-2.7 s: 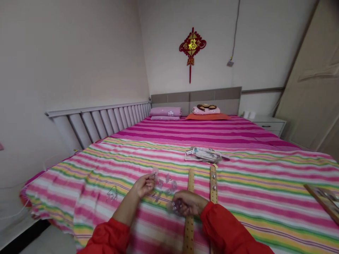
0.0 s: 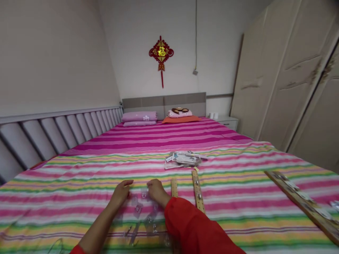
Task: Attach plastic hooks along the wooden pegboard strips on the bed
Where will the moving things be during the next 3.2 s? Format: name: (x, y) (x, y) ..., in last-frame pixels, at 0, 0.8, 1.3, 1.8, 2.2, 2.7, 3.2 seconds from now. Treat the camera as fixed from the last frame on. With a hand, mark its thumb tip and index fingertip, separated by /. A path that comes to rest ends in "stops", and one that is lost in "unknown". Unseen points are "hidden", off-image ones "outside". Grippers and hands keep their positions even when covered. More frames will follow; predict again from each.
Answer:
clear plastic hook: (200, 195) (199, 195) (193, 193) (185, 191) (129, 195) (126, 202) (121, 203)
clear plastic hook: (197, 182) (197, 182) (195, 179) (199, 178) (176, 189) (166, 202) (166, 202)
left hand: (133, 187)/(134, 182) (206, 198)/(201, 197) unknown
right hand: (143, 182)/(144, 180) (198, 184)/(199, 186) (193, 173)/(193, 174) (198, 176)/(202, 179) (176, 186)/(177, 189) (164, 201)/(165, 197) (170, 191)/(170, 193)

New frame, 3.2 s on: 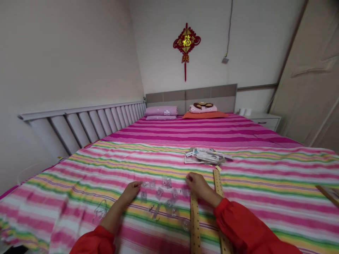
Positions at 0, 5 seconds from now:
left hand: (141, 188)/(144, 186) outside
right hand: (189, 183)/(189, 185) outside

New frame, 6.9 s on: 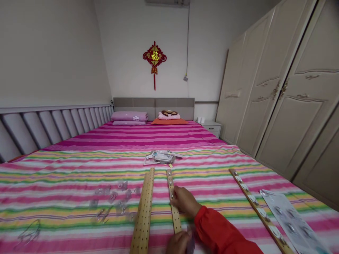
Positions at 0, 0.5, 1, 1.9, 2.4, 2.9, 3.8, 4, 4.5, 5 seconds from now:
clear plastic hook: (191, 241) (188, 240) (144, 238) (79, 222) (81, 232) (83, 229) stops
clear plastic hook: (173, 196) (175, 188) (164, 193) (102, 232) (115, 226) (117, 226) (113, 232) (108, 238) stops
left hand: (191, 229)/(187, 242) (190, 226)/(189, 243) (143, 237)/(148, 247) (78, 230)/(86, 218) (77, 241)/(82, 234) (78, 252)/(78, 242) (103, 243)/(103, 236) (106, 241)/(103, 229) (113, 238)/(106, 221) (173, 187)/(172, 186)
right hand: (174, 203)/(175, 198) (172, 184)/(176, 191) (166, 187)/(170, 194) (103, 225)/(112, 222) (110, 226)/(114, 231) (120, 226)/(115, 235) (125, 231)/(120, 236) (124, 234)/(120, 238) (164, 194)/(164, 198) (171, 177)/(171, 177)

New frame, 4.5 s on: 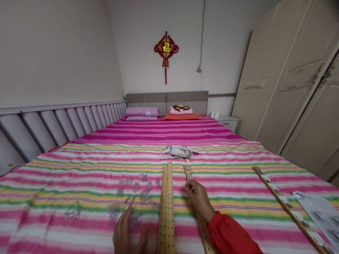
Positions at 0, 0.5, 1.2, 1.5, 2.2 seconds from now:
clear plastic hook: (189, 179) (190, 177) (191, 175) (154, 174) (106, 199)
clear plastic hook: (188, 169) (187, 168) (188, 167) (190, 163) (158, 201)
left hand: (142, 222)/(134, 207) (193, 181)/(191, 179) (193, 174)/(192, 178) (154, 175)/(154, 177) (109, 198)/(110, 199)
right hand: (185, 187)/(186, 190) (190, 171)/(189, 171) (187, 160)/(187, 160) (189, 161)/(191, 162) (157, 197)/(157, 197)

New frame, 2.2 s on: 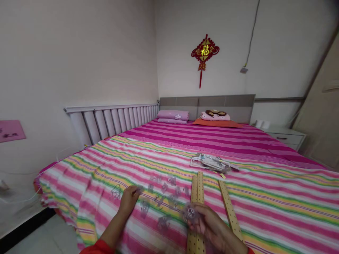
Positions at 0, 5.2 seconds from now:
left hand: (142, 190)/(142, 191) outside

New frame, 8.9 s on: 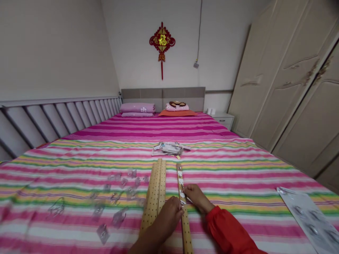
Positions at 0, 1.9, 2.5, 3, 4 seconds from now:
white plastic hook: hidden (174, 224) (156, 236) (143, 243) hidden
white plastic hook: (183, 190) (167, 211) (146, 222) (132, 231) (112, 233)
left hand: (180, 212)/(180, 212) (87, 194)/(96, 186) (87, 194)/(89, 201) (80, 196)/(87, 192) (112, 236)/(115, 222)
right hand: (181, 188)/(185, 195) (165, 202)/(167, 211) (144, 213)/(147, 220) (132, 222)/(135, 232) unknown

